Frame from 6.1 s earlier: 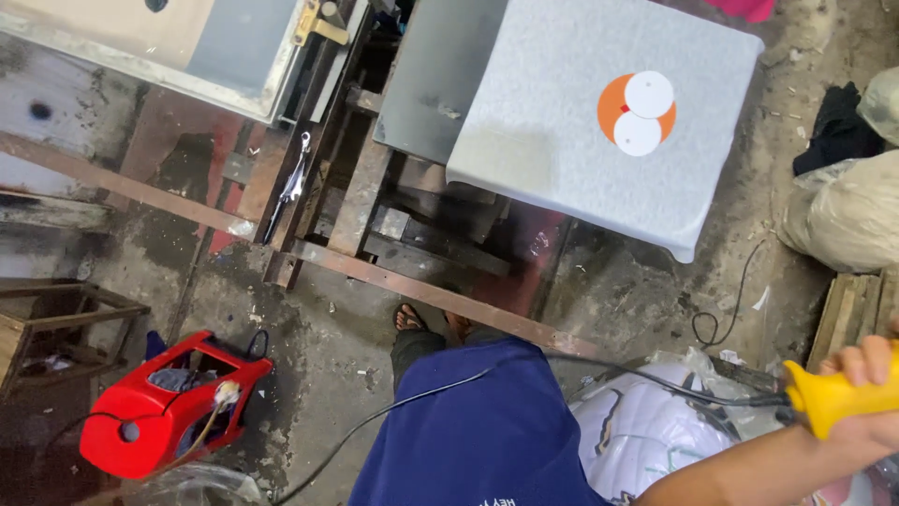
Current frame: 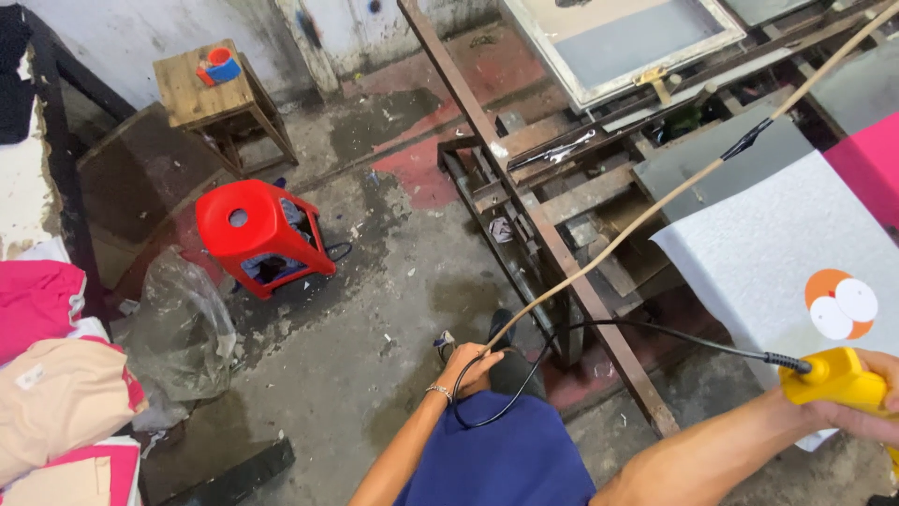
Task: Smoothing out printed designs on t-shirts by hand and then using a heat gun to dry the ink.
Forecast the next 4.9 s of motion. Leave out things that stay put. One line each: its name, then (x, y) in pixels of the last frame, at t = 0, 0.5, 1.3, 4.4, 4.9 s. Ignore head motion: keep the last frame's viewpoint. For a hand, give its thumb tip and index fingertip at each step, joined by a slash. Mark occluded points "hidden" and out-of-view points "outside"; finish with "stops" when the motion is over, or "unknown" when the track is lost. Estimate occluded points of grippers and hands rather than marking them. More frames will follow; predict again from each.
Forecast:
yellow heat gun: (850, 385) (831, 367) (827, 352) hidden (813, 369)
beige and black power cord: (527, 309) (521, 314) (520, 314) (525, 328) (528, 321)
right hand: outside outside/(892, 408) (891, 399)/(885, 384) unknown

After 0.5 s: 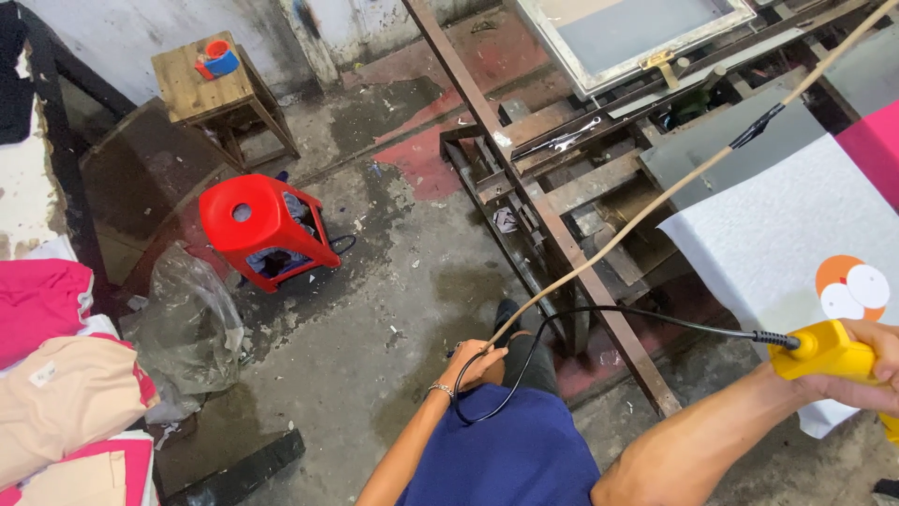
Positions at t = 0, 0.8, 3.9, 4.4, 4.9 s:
yellow heat gun: (843, 357) (839, 343) hidden (824, 359) (835, 380)
right hand: outside outside/(898, 374) unknown

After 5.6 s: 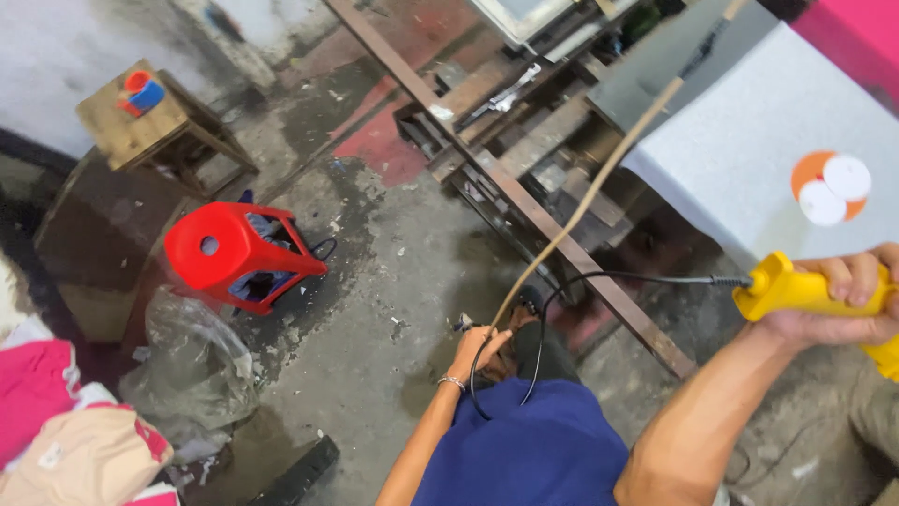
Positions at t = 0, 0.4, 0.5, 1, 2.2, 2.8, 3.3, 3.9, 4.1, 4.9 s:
yellow heat gun: (843, 298) outside outside outside outside outside outside outside outside outside
beige and black power cord: (523, 281) (512, 276) (510, 277) (570, 318) (607, 308) (613, 281) (608, 294) (648, 351) (663, 337) (747, 299)
left hand: (511, 333)/(488, 347) (509, 324)/(488, 337) (512, 323)/(490, 335) (588, 366)/(570, 384) (620, 338)/(619, 341) (632, 304)/(619, 308) (620, 306)/(605, 307) (664, 366)/(656, 364) (686, 361)/(689, 361) (771, 308)/(775, 323)

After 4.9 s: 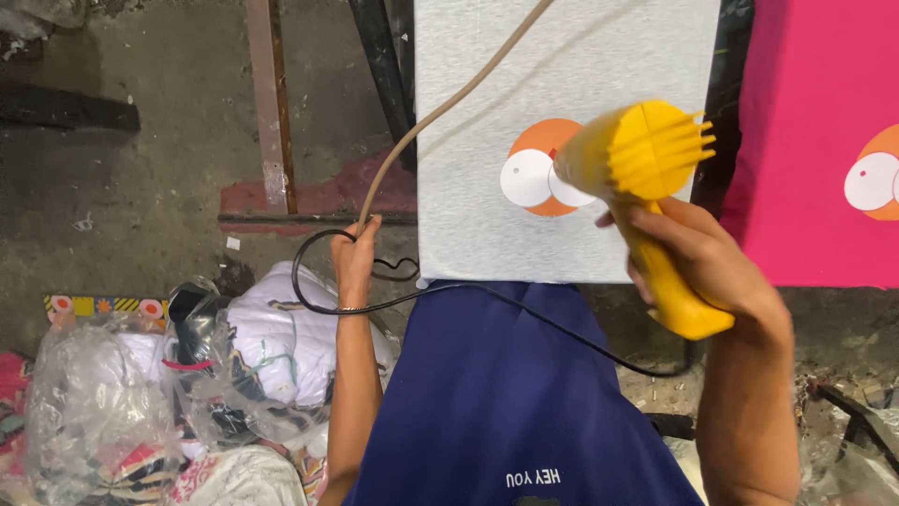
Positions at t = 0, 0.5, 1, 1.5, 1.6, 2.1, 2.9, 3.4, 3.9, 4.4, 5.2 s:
yellow heat gun: (643, 186) (664, 196) (701, 217) (705, 174) (677, 156) (645, 145) (669, 196) (606, 217) (678, 253) (684, 259) (666, 216)
beige and black power cord: (371, 194) (419, 184) (418, 177) (419, 173) (418, 173) (369, 179) (352, 191) (350, 198) (359, 202) (357, 207) (346, 193)
left hand: (379, 216)/(377, 234) (422, 201)/(430, 207) (421, 202)/(430, 204) (423, 200)/(429, 212) (422, 200)/(429, 204) (375, 201)/(384, 220) (361, 209)/(365, 231) (358, 213)/(361, 233) (365, 215)/(366, 239) (363, 216)/(365, 241) (345, 220)/(347, 244)
right hand: (636, 215)/(604, 229) (664, 217)/(630, 229) (692, 250)/(652, 257) (696, 206)/(657, 216) (674, 189)/(635, 203) (640, 182)/(619, 195) (661, 222)/(628, 234) (602, 248)/(578, 258) (670, 279)/(637, 280) (679, 287)/(642, 291) (664, 244)/(630, 249)

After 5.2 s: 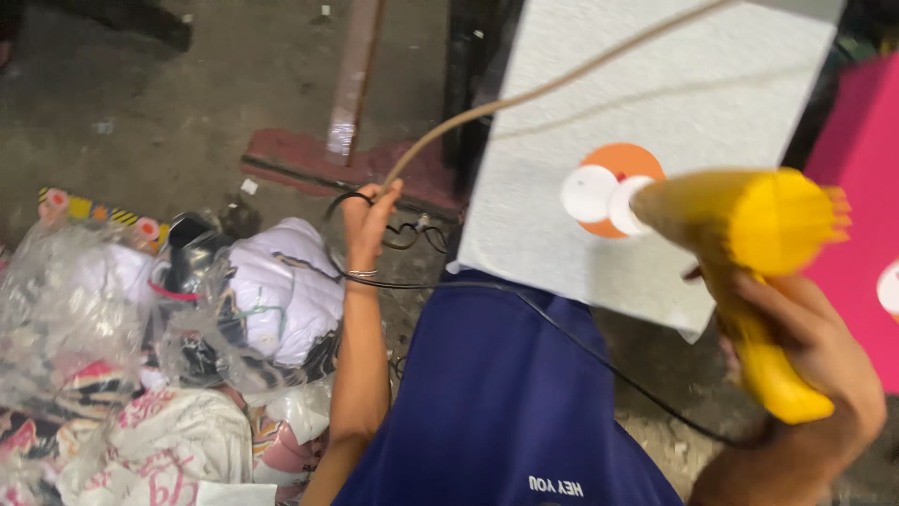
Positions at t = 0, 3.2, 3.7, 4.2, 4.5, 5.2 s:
yellow heat gun: (742, 253) hidden hidden hidden (720, 225) (712, 239)
beige and black power cord: (407, 157) (381, 125) (398, 121) (411, 130) (379, 131) (378, 123)
left hand: (399, 184)/(393, 208) (352, 163)/(335, 147) (367, 161)/(350, 142) (375, 164)/(358, 150) (357, 166)/(344, 149) (350, 159)/(334, 141)

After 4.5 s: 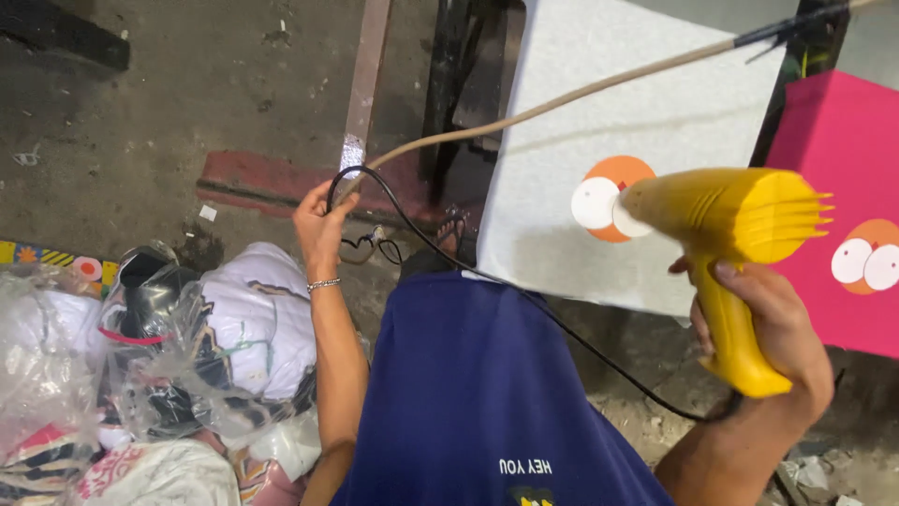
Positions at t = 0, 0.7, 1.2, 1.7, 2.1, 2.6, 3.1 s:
yellow heat gun: (728, 242) (718, 253) (717, 294) (761, 274) (767, 226) (805, 246) (722, 246)
beige and black power cord: (377, 163) (376, 156) (387, 154) (388, 154) (398, 164) (398, 228) (416, 223)
left hand: (357, 199)/(340, 183) (353, 194)/(331, 177) (362, 195)/(350, 182) (370, 196)/(359, 187) (385, 210)/(374, 205) (401, 265)/(385, 263) (416, 265)/(399, 265)
right hand: (716, 271)/(676, 276) (716, 277)/(672, 280) (719, 313)/(686, 316) (746, 300)/(708, 302) (767, 246)/(721, 255) (803, 265)/(809, 305) (728, 270)/(716, 278)

